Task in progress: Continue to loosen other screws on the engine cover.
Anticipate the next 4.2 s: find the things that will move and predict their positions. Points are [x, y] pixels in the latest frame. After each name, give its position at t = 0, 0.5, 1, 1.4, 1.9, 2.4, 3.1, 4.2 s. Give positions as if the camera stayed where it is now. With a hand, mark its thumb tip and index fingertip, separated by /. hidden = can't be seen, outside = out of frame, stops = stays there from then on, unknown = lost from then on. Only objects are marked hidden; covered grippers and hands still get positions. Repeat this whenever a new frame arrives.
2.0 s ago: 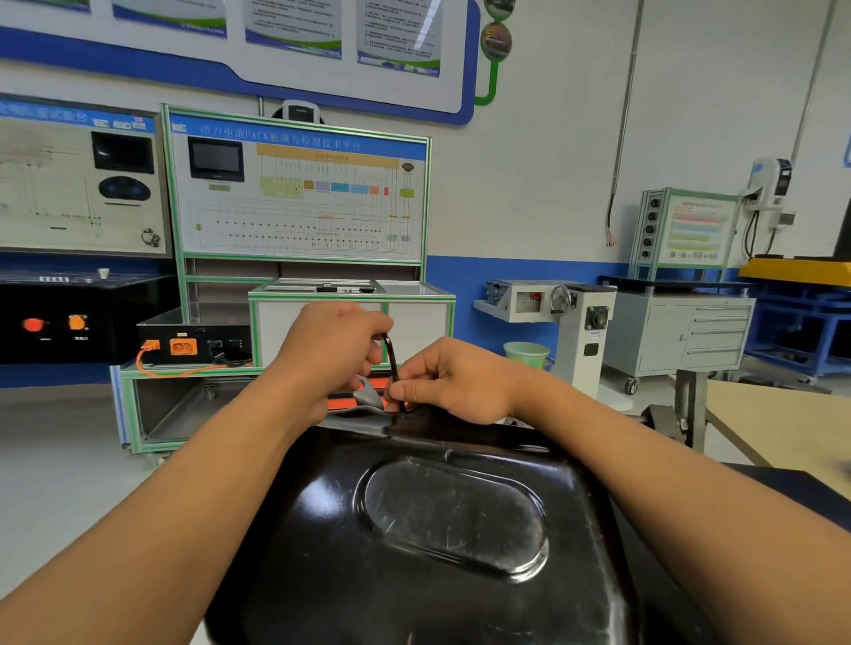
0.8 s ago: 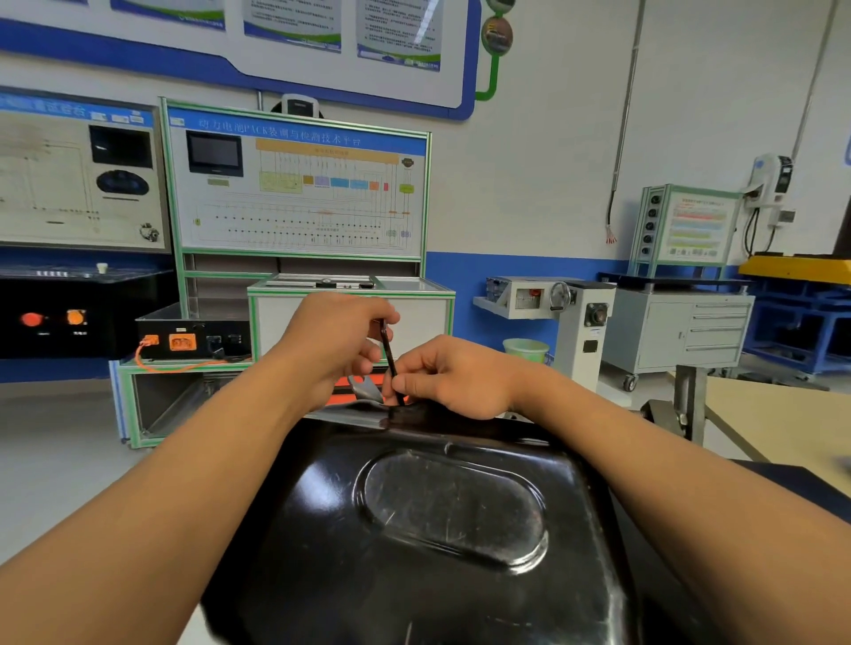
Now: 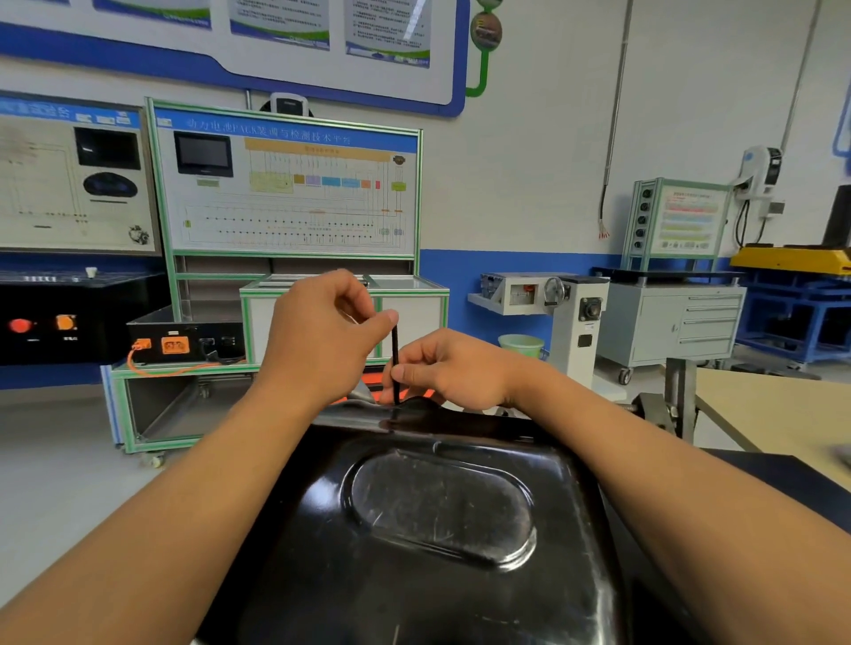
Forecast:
black L-shaped hex key: [395, 354] [398, 360] [388, 356] [406, 340] [387, 362] [407, 338] [387, 360] [396, 364]
left hand: [395, 312]/[371, 320] [399, 315]/[416, 321] [373, 315]/[390, 324] [399, 320]/[424, 323] [417, 303]/[386, 342] [398, 316]/[427, 320] [385, 307]/[394, 338] [424, 300]/[403, 349]
right hand: [395, 371]/[390, 392] [393, 365]/[391, 390] [387, 379]/[386, 399] [392, 373]/[389, 391] [381, 385]/[388, 405] [391, 375]/[388, 393] [382, 385]/[384, 407] [385, 383]/[385, 398]

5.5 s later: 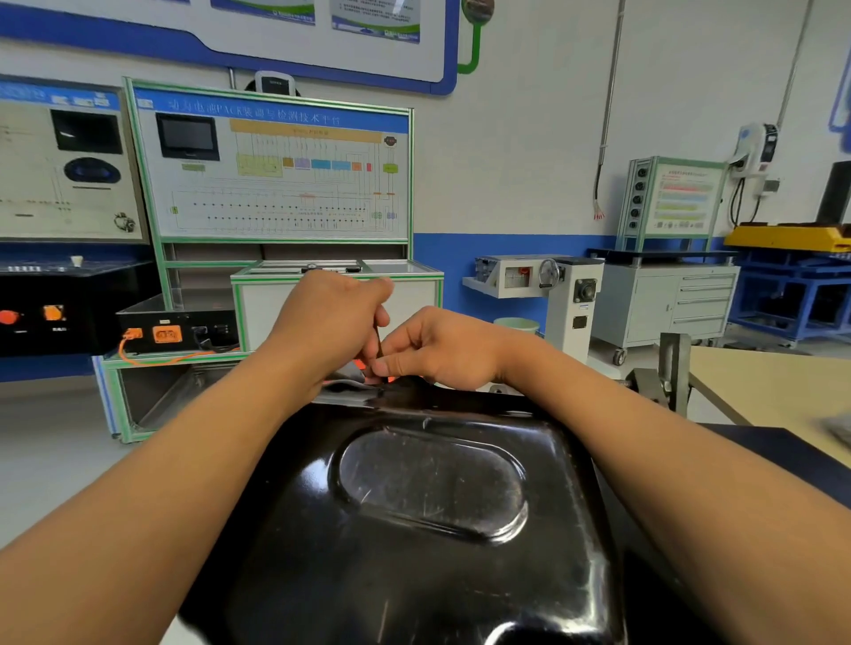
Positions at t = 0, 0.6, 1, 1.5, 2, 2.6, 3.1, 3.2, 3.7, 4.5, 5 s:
black L-shaped hex key: [378, 339] [412, 318] [376, 336] [402, 317] [379, 341] [407, 311] [385, 335] stops
left hand: [384, 280]/[382, 321] [419, 292]/[418, 316] [366, 283]/[378, 312] [405, 297]/[423, 302] [396, 270]/[383, 318] [400, 298]/[422, 301] [418, 277]/[394, 323] [405, 269]/[390, 321] [410, 276]/[390, 325] [428, 307]/[428, 322] [376, 281]/[387, 319]
right hand: [375, 364]/[376, 381] [392, 365]/[394, 378] [380, 364]/[371, 373] [387, 365]/[389, 377] [380, 365]/[378, 374] [384, 367]/[390, 378] [380, 366]/[385, 374] [378, 366]/[380, 374] [379, 365]/[379, 374] [392, 367]/[414, 374] [373, 366]/[380, 376]

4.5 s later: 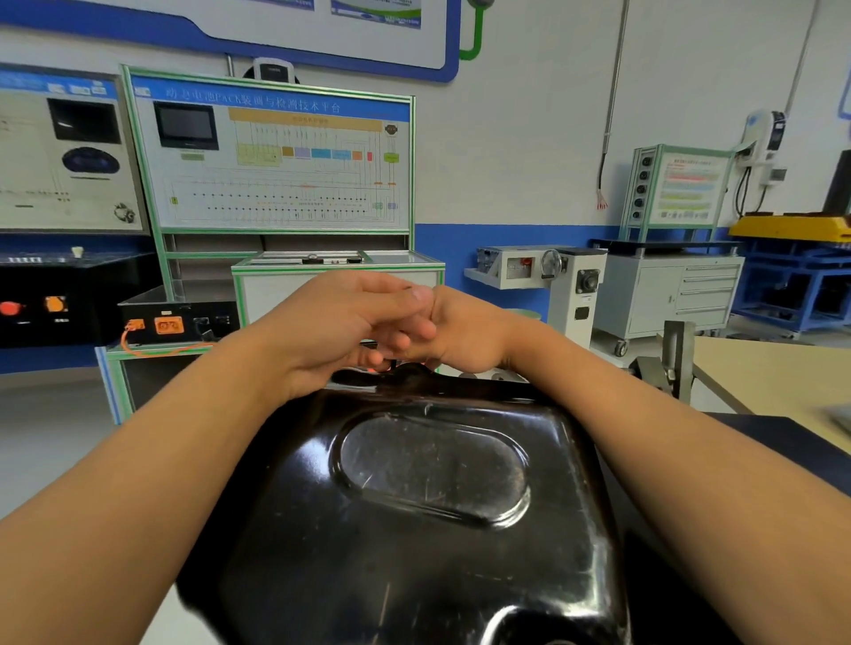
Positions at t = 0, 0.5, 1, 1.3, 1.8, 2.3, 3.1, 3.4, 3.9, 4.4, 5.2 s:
black L-shaped hex key: [383, 321] [382, 319] [407, 298] [407, 296] [399, 302] [392, 307] [384, 330] [386, 312] [412, 292] [379, 324] [382, 328]
left hand: [430, 293]/[430, 309] [377, 267]/[388, 306] [413, 296]/[426, 296] [383, 263]/[426, 296] [430, 269]/[401, 312] [368, 275]/[398, 288] [403, 252]/[392, 310] [367, 270]/[393, 296] [433, 299]/[442, 306] [387, 261]/[392, 318] [401, 254]/[388, 306]
right hand: [393, 355]/[416, 362] [375, 354]/[382, 364] [385, 358]/[413, 367] [387, 355]/[407, 365] [381, 354]/[388, 368] [377, 351]/[377, 360] [377, 353]/[375, 360] [376, 351]/[376, 360] [396, 354]/[414, 356] [378, 356]/[386, 361] [384, 354]/[377, 357]

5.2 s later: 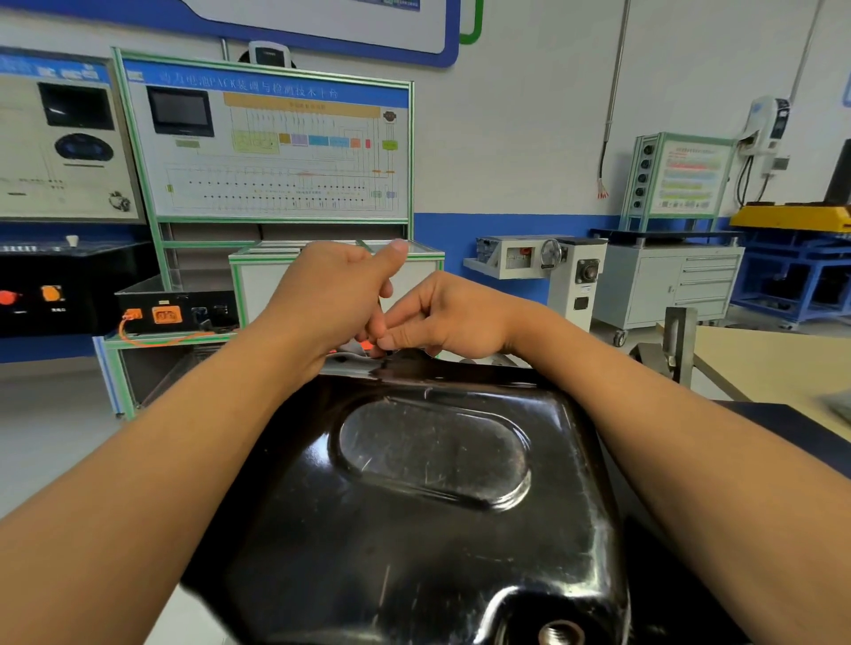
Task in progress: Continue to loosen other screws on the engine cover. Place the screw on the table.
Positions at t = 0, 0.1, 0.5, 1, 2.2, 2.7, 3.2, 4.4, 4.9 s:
black L-shaped hex key: [382, 314] [379, 315] [380, 304] [380, 297] outside outside [374, 161] [337, 297] [333, 303]
left hand: [401, 237]/[388, 291] [379, 247]/[383, 291] [376, 253]/[388, 291] [366, 215]/[383, 274] outside outside outside/[434, 108] [318, 242]/[328, 251] [314, 248]/[322, 260]
right hand: [384, 340]/[376, 343] [383, 337]/[373, 341] [380, 335]/[373, 342] [382, 352]/[395, 355] outside outside [376, 159]/[365, 170] [332, 321]/[346, 342] [332, 328]/[345, 348]

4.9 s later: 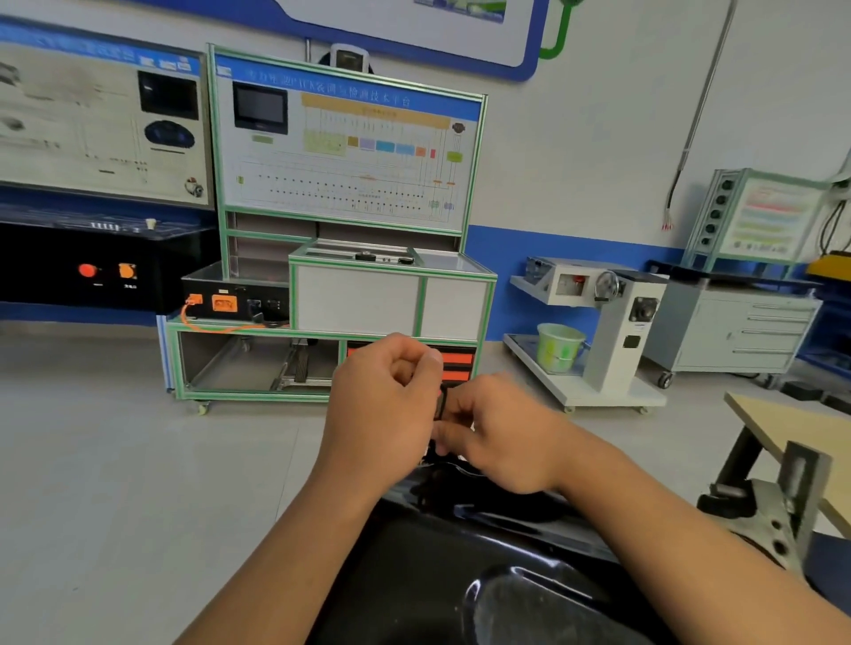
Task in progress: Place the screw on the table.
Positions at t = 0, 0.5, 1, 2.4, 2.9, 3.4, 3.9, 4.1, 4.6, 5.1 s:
black L-shaped hex key: [440, 406] [430, 392] [432, 420] [443, 410] [453, 402] [428, 428] [413, 421] [427, 421] [455, 422] [442, 426]
left hand: [429, 348]/[439, 367] [461, 384]/[447, 393] [431, 373]/[461, 377] [452, 390]/[448, 368] [476, 404]/[418, 447] [469, 396]/[442, 415] [385, 364]/[388, 384] [414, 365]/[430, 390] [463, 394]/[434, 424] [452, 392]/[475, 385]
right hand: [432, 425]/[443, 449] [437, 430]/[434, 449] [414, 426]/[448, 451] [413, 425]/[448, 454] [424, 431]/[437, 451] [413, 436]/[430, 446] [415, 438]/[437, 471] [416, 437]/[448, 464] [419, 431]/[449, 452] [421, 428]/[447, 453]

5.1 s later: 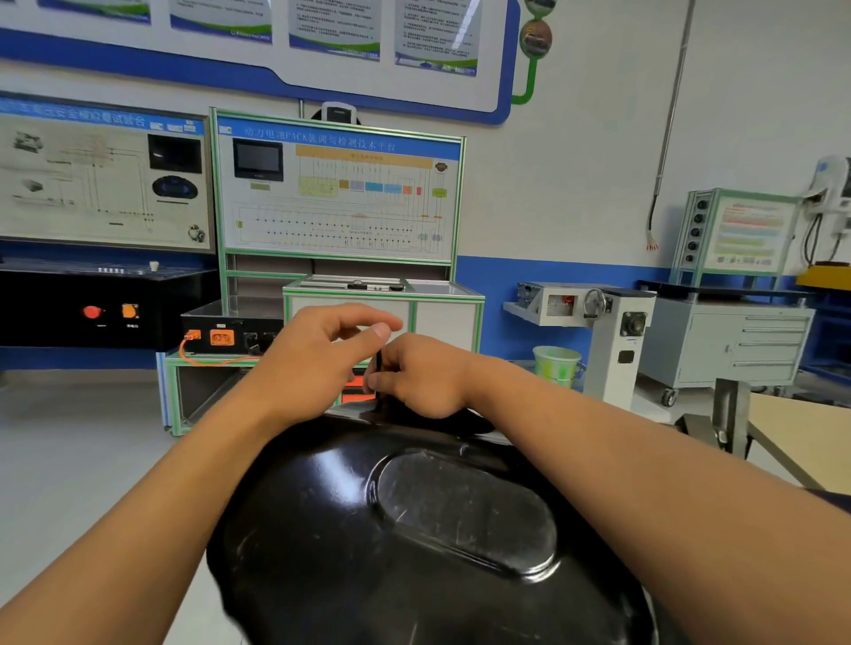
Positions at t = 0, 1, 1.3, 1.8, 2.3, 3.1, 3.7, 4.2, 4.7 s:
black L-shaped hex key: [379, 364] [352, 360] [364, 365] [372, 358] [352, 367] [373, 360] [372, 382] [378, 386] [337, 365]
left hand: [383, 328]/[403, 321] [337, 310]/[355, 302] [369, 321]/[361, 323] [363, 319]/[373, 308] [384, 321]/[346, 351] [370, 325]/[337, 359] [371, 319]/[341, 376] [390, 343]/[395, 339] [327, 327]/[349, 335]
right hand: [366, 376]/[386, 391] [346, 381]/[368, 396] [362, 368]/[385, 383] [363, 367]/[389, 384] [350, 384]/[383, 394] [363, 374]/[380, 393] [363, 378]/[381, 396] [371, 375]/[389, 393] [340, 389]/[347, 405]

